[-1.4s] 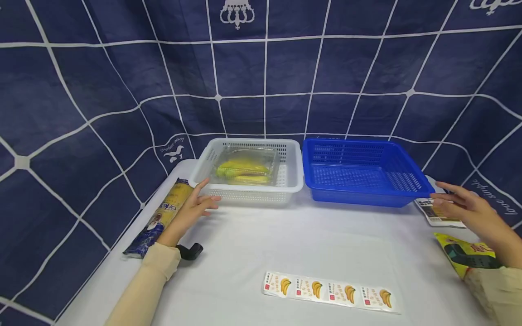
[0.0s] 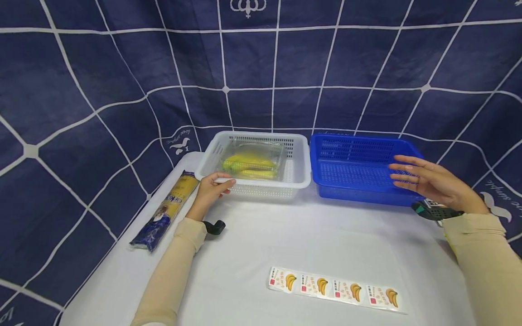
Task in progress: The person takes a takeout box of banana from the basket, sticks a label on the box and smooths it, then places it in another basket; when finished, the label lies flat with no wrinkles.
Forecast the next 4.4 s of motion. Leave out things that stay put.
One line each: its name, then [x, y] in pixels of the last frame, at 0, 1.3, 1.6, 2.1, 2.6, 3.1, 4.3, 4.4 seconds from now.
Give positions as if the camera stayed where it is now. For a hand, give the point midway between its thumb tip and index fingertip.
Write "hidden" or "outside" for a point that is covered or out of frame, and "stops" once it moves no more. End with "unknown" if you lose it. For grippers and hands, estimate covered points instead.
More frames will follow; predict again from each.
right hand: [403, 164] [333, 148] [321, 143] [301, 138] [288, 142] [280, 147] [271, 150] [270, 150]

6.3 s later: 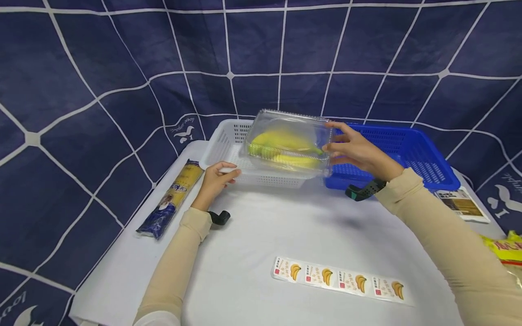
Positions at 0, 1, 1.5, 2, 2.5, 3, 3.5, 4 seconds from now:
clear plastic box of bananas: [287, 145] [323, 178] [337, 203] [342, 219] [339, 217] stops
left hand: [233, 169] [234, 170] [233, 169] [234, 168] [234, 168] [234, 168] [229, 166] [250, 203]
right hand: [323, 134] [362, 170] [381, 197] [384, 213] [377, 211] [373, 207] [381, 205] [384, 206]

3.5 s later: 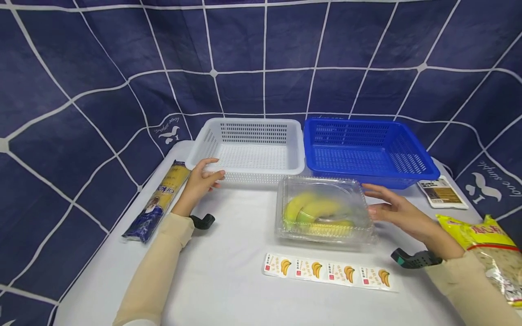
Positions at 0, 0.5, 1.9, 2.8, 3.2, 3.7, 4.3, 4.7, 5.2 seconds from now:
banana sticker label: [279, 265] [279, 265] [279, 265] [280, 263] [290, 260] [304, 249] [308, 227] [317, 213] [331, 196]
left hand: [216, 166] [238, 202] [259, 271] [271, 270] [262, 266] [255, 263] [261, 213] [268, 187] [277, 182]
right hand: [366, 198] [368, 199] [290, 273] [280, 272] [294, 268] [311, 255] [324, 226] [327, 215] [334, 197]

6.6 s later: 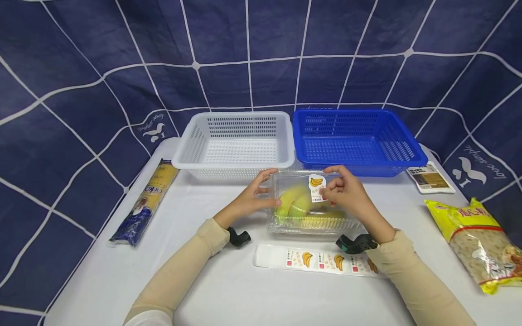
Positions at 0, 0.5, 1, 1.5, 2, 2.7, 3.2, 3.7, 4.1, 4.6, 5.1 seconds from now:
clear plastic box of bananas: [314, 203] [314, 203] [314, 203] [314, 203] [315, 202] [316, 202] [316, 202] [316, 202] [316, 202] [317, 206] [323, 197]
right hand: [321, 183] [320, 186] [315, 193] [314, 190] [327, 183] [400, 150] [424, 151] [425, 154] [417, 156] stops

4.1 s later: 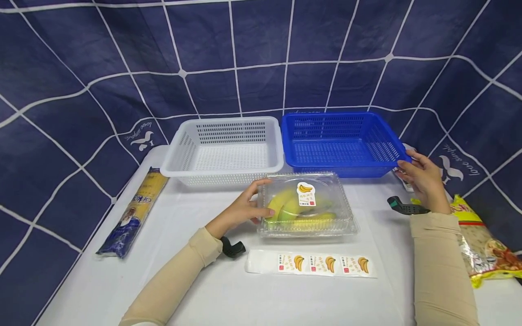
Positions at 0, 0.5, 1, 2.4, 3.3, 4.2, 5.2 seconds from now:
clear plastic box of bananas: [305, 205] [306, 208] [310, 199] [339, 125] [337, 127] [337, 139] [339, 140]
banana sticker label: [306, 194] [308, 196] [312, 185] [341, 111] [339, 115] [339, 130] [342, 130]
left hand: [269, 198] [268, 202] [267, 188] [299, 111] [310, 112] [314, 123] [314, 127]

